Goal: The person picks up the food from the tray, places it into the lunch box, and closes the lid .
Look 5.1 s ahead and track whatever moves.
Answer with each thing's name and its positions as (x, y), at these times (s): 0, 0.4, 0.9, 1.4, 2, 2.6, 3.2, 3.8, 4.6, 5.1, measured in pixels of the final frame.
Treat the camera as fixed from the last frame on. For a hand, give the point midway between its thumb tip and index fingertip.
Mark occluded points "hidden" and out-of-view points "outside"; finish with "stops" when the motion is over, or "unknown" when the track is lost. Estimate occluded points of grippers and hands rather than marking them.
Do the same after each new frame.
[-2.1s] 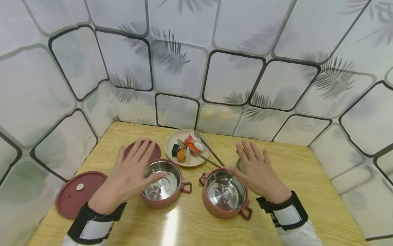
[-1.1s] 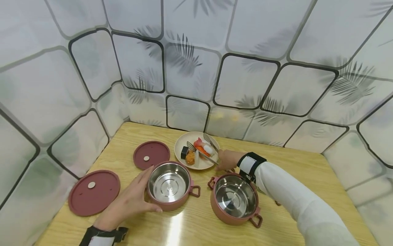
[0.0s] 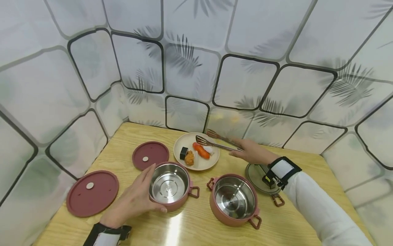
metal tongs: (223, 143) (227, 149) (227, 150) (225, 144) (202, 167) (190, 183) (188, 185) (192, 175) (218, 151) (218, 154)
pale shrimp sushi with pink tail: (200, 143) (200, 143) (203, 144) (201, 137) (168, 165) (162, 189) (160, 191) stops
right hand: (229, 146) (233, 153) (233, 153) (233, 149) (215, 171) (201, 186) (199, 188) (204, 175) (225, 154) (223, 158)

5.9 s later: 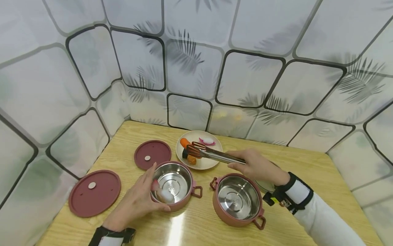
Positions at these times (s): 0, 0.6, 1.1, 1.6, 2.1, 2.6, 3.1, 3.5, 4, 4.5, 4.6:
metal tongs: (216, 154) (202, 176) (196, 185) (198, 182) (216, 156) (221, 164) (221, 162) (221, 159) (217, 156) stops
orange carrot-shaped food: (190, 147) (175, 175) (171, 186) stops
small off-white food piece: (199, 158) (199, 158) (199, 158) (199, 158) (199, 158) (199, 158) (202, 158) (204, 156) (205, 152) stops
right hand: (225, 160) (212, 181) (207, 190) (209, 185) (223, 162) (226, 169) (228, 168) (229, 168) (226, 166) stops

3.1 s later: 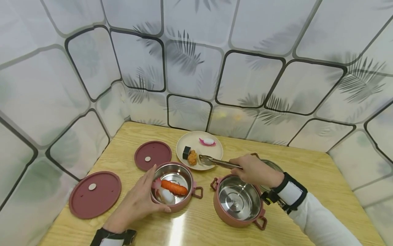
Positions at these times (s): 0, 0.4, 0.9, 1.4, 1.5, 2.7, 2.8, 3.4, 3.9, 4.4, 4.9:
metal tongs: (221, 163) (221, 160) (218, 157) (218, 155) (218, 155) (204, 176) (204, 177) (198, 180) (203, 173) (222, 157) (209, 161)
small off-white food piece: (202, 159) (205, 156) (205, 153) (205, 153) (205, 153) (175, 171) (175, 172) (178, 179) stops
left hand: (164, 184) (164, 185) (164, 185) (164, 185) (164, 185) (164, 185) (164, 185) (164, 185) (164, 185) (185, 183) (227, 194)
right hand: (228, 168) (230, 168) (226, 167) (228, 166) (227, 165) (215, 179) (215, 181) (209, 185) (217, 179) (230, 165) (220, 170)

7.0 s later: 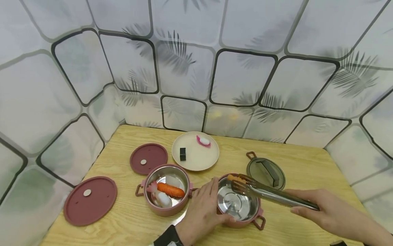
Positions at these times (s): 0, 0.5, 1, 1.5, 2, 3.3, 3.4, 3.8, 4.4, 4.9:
metal tongs: (273, 194) (260, 210) (260, 212) (264, 181) (233, 152) (232, 147) (235, 148) (259, 167) (274, 205) (263, 206)
golden fried chicken piece: (237, 181) (226, 203) (226, 205) stops
white and magenta sushi: (204, 141) (204, 141) (204, 141) (204, 141) (204, 141) (209, 137) (211, 138) (225, 151) (233, 195) (229, 200)
right hand: (284, 198) (265, 215) (269, 217) (271, 183) (241, 157) (240, 152) (244, 154) (268, 172) (288, 209) (273, 211)

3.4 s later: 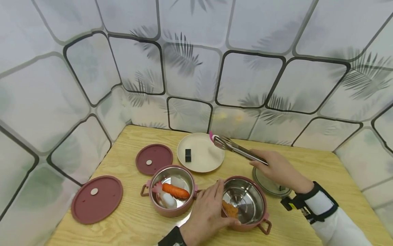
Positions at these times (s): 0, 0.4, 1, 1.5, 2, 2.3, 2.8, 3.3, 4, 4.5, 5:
metal tongs: (241, 150) (266, 169) (281, 210) (269, 210) (271, 210) (279, 196) (248, 164) (212, 156) (205, 158) (211, 158) (232, 151)
white and magenta sushi: (216, 139) (231, 153) (239, 198) (234, 203) stops
black seaweed sushi roll: (188, 155) (188, 155) (188, 155) (188, 155) (188, 155) (188, 155) (188, 155) (188, 155) (188, 156) (192, 156) (202, 145)
right hand: (250, 157) (275, 175) (295, 214) (280, 216) (282, 215) (289, 200) (257, 169) (220, 164) (213, 164) (220, 162) (241, 156)

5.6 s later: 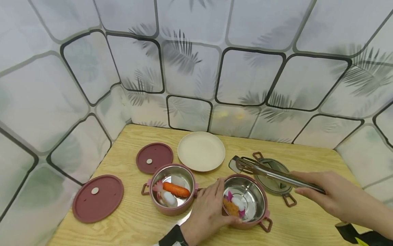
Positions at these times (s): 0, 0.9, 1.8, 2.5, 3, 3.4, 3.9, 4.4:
metal tongs: (278, 176) (274, 199) (268, 173) (225, 153) (220, 154) (215, 153) stops
black seaweed sushi roll: (236, 165) (245, 193) (246, 196) (246, 196) (246, 196) (246, 196) (246, 196) hidden
right hand: (290, 182) (286, 206) (278, 178) (236, 157) (233, 161) (233, 159) (251, 170) (225, 201)

